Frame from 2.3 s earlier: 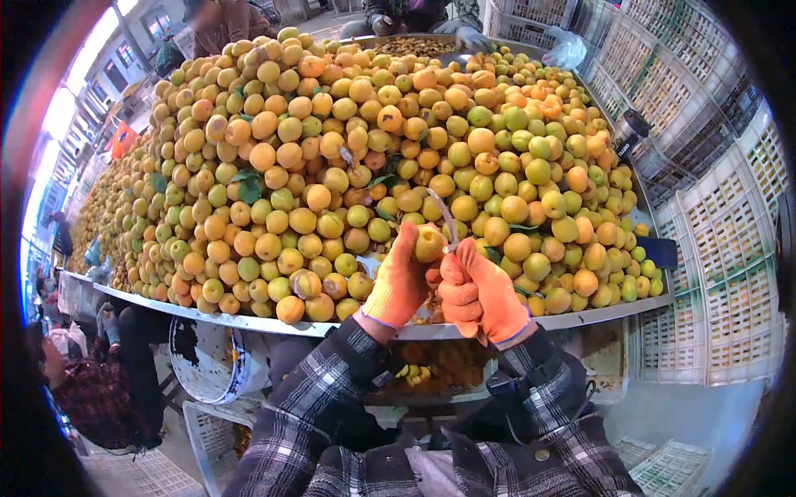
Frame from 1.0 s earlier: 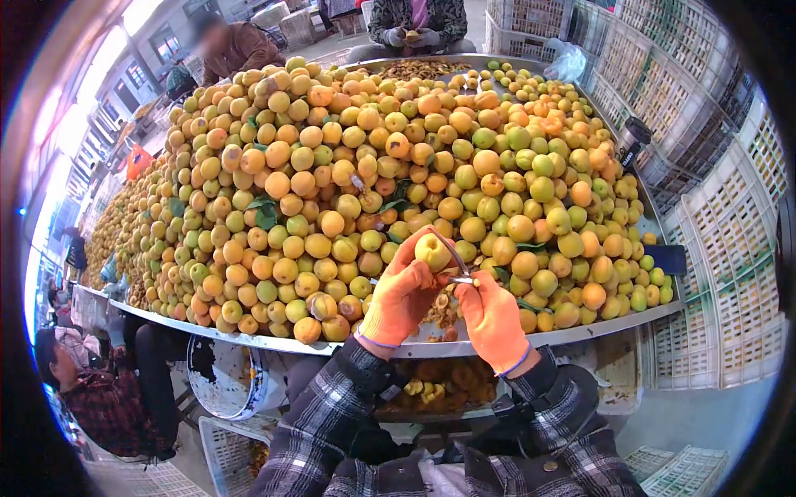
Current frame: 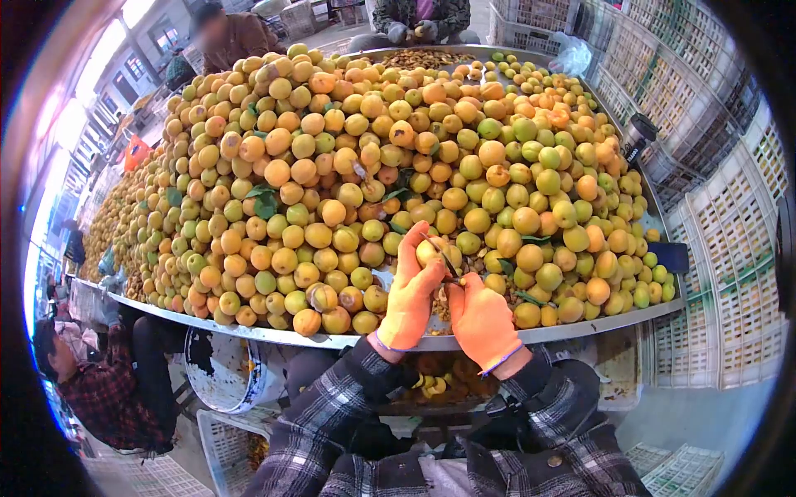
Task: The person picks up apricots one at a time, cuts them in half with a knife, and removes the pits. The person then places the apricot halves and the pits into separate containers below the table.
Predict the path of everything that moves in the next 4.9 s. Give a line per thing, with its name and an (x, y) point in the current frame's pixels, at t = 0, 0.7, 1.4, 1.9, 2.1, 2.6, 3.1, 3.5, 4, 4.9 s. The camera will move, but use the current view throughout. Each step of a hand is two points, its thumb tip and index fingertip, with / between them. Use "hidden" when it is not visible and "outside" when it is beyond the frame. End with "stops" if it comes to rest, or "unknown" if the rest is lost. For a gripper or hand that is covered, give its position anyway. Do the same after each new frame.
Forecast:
left hand: (441, 266)/(426, 227) (435, 247)/(441, 231) (442, 263)/(438, 235) (444, 258)/(443, 243) (430, 248)/(440, 238) (441, 255)/(433, 242) (443, 254)/(437, 231) (440, 257)/(438, 236) (432, 250)/(433, 243) (445, 263)/(442, 232)
right hand: (452, 288)/(462, 289) (448, 283)/(467, 280) (447, 287)/(462, 281) (450, 287)/(465, 281) (452, 285)/(466, 279) (450, 283)/(465, 286) (445, 283)/(452, 289) (446, 279)/(459, 285) (445, 280)/(458, 284) (450, 281)/(446, 297)

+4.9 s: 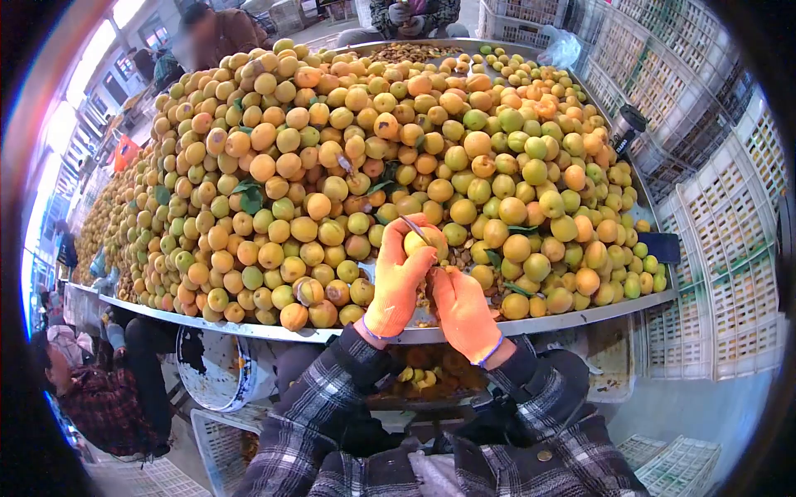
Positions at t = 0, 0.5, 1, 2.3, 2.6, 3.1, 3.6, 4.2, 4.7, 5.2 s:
curved paring knife with red handle: (433, 255) (436, 245) (465, 233) (419, 269) (446, 237) (478, 212) (465, 233) (487, 220) (542, 228) (538, 238)
yellow-green apricot: (423, 244) (416, 239) (438, 251) (404, 281) (415, 264) (441, 255) (415, 264) (442, 282) (461, 290) (473, 296)
left hand: (429, 253)/(426, 223) (430, 243)/(410, 220) (425, 246)/(431, 231) (396, 245)/(423, 258) (417, 247)/(415, 252) (387, 230)/(426, 242) (389, 245)/(410, 240) (444, 285)/(451, 266) (461, 294)/(469, 276) (469, 292)/(478, 276)
right hand: (434, 272)/(431, 289) (437, 267)/(432, 282) (454, 244)/(458, 244) (399, 283)/(415, 261) (424, 251)/(427, 253) (487, 217)/(448, 241) (448, 241)/(440, 255) (458, 226)/(465, 244) (522, 213)/(510, 250) (519, 221)/(510, 254)

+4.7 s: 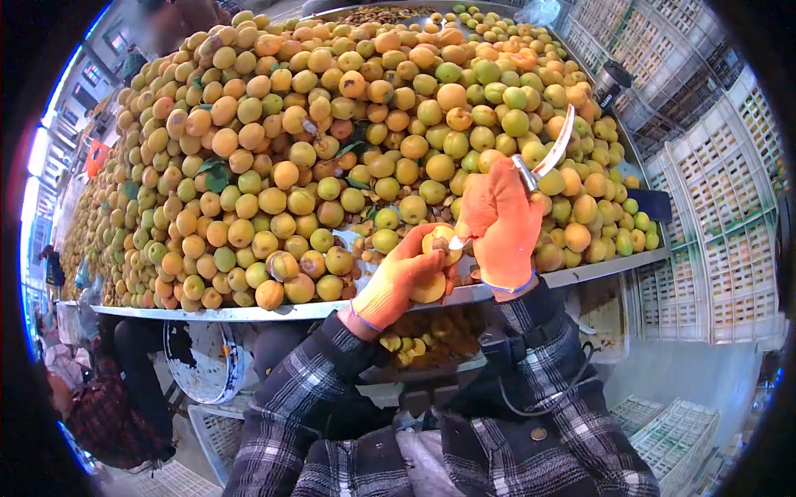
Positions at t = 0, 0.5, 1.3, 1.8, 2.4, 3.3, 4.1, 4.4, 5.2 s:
curved paring knife with red handle: (527, 176) (525, 187) (524, 175) (508, 178) (432, 211) (451, 191) (489, 169) (492, 162) (477, 166)
yellow-green apricot: (439, 248) (447, 257) (448, 259) (442, 251) (428, 253) (405, 369) (413, 349) stops
left hand: (441, 255)/(449, 234) (451, 252)/(460, 234) (443, 237)/(452, 231) (420, 228)/(439, 222) (400, 206)/(445, 226) (417, 350)/(418, 340) (438, 343)/(441, 343) (407, 195)/(392, 181) (404, 184)/(401, 169)
right hand: (504, 160)/(493, 203) (501, 168)/(493, 206) (517, 155)/(501, 193) (497, 159)/(488, 196) (425, 236)/(438, 226) (442, 219)/(454, 213) (481, 186)/(487, 187) (487, 181)/(497, 178) (473, 182)/(485, 180)

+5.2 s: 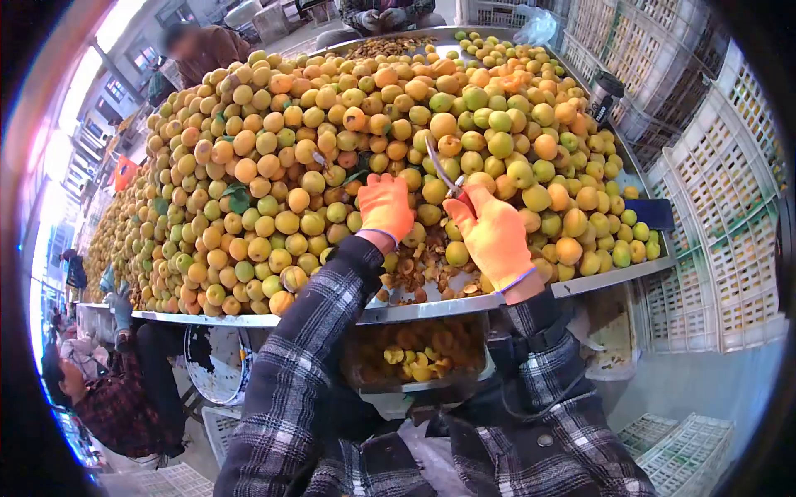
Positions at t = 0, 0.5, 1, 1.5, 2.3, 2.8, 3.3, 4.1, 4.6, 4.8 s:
curved paring knife with red handle: (453, 188) (460, 181) (408, 207) (410, 217) (399, 231) (400, 232) (405, 235) stops
small yellow apricot: hidden (387, 191) (386, 223) (385, 227) (374, 214) (377, 218) (384, 214) (393, 220) stops
left hand: (401, 207)/(398, 194) (378, 191)/(389, 175) (375, 233)/(390, 204) (376, 221)/(388, 210) (351, 210)/(379, 201) (358, 211)/(381, 199) (359, 204)/(400, 204) (363, 203)/(408, 207) (369, 204)/(395, 201) (372, 207)/(400, 211)
right hand: (448, 202)/(461, 199) (455, 193)/(448, 205) (412, 217)/(407, 235) (403, 227)/(411, 237) (399, 237)/(398, 261) (393, 243)/(402, 254) (398, 243)/(413, 243) (401, 244)/(416, 241) stops

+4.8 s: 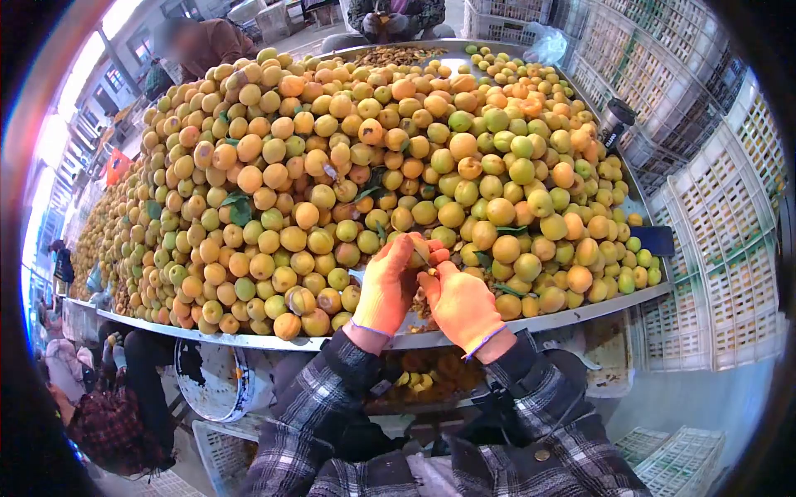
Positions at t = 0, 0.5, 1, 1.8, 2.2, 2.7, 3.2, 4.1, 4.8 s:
curved paring knife with red handle: (430, 266) (432, 268) (427, 266) (422, 265) (413, 265) (446, 244) (461, 243) (514, 228) (493, 222)
small yellow apricot: (414, 251) (415, 252) (415, 252) (409, 249) (413, 250) (424, 261) (434, 271) (430, 286) (433, 280)
left hand: (399, 233)/(424, 238) (425, 250)/(418, 229) (423, 253)/(419, 224) (413, 254)/(398, 228) (411, 248)/(416, 233) (429, 266)/(416, 239) (430, 279)/(433, 244) (407, 250)/(441, 271) (411, 242)/(440, 265)
right hand: (424, 279)/(436, 272) (428, 277)/(425, 293) (423, 279)/(417, 299) (416, 273)/(414, 291) (413, 274)/(414, 303) (426, 263)/(447, 258) (443, 265)/(447, 265) (486, 218)/(474, 243) (466, 207)/(454, 221)

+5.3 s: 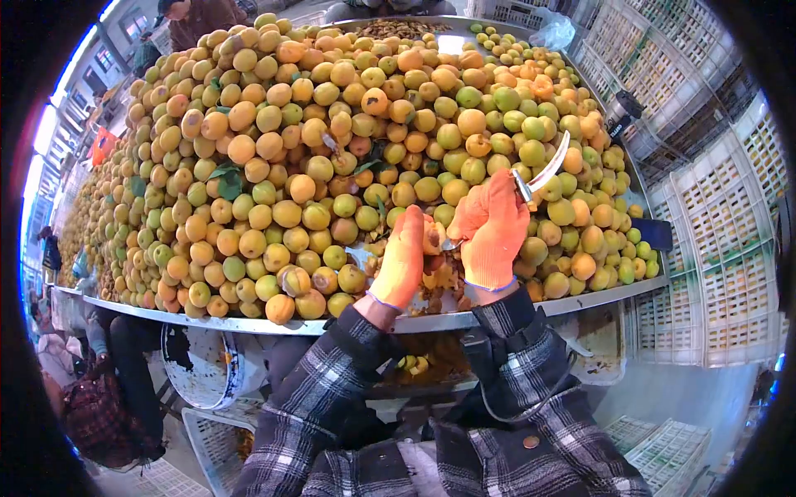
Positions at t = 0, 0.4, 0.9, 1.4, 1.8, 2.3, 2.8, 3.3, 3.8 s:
curved paring knife with red handle: (526, 189) (546, 190) (535, 201) (514, 208) (518, 200) (515, 207) (428, 241) (469, 232) (478, 214)
small yellow apricot: (433, 239) (447, 242) (442, 266) (440, 271) (441, 271) (436, 270) (422, 253) (414, 237) hidden
left hand: (409, 206)/(432, 219) (432, 217)/(461, 225) (430, 220)/(457, 245) (423, 224)/(448, 254) (415, 226)/(445, 255) (406, 222)/(438, 246) (399, 209)/(428, 214) (390, 214)/(411, 216) (442, 277)/(437, 268)
right hand: (497, 174)/(486, 199) (528, 173)/(515, 214) (509, 186)/(499, 229) (481, 198)/(465, 218) (505, 182)/(495, 223) (502, 187)/(495, 227) (425, 252)/(428, 227) (438, 242)/(445, 225) (466, 220)/(480, 216)

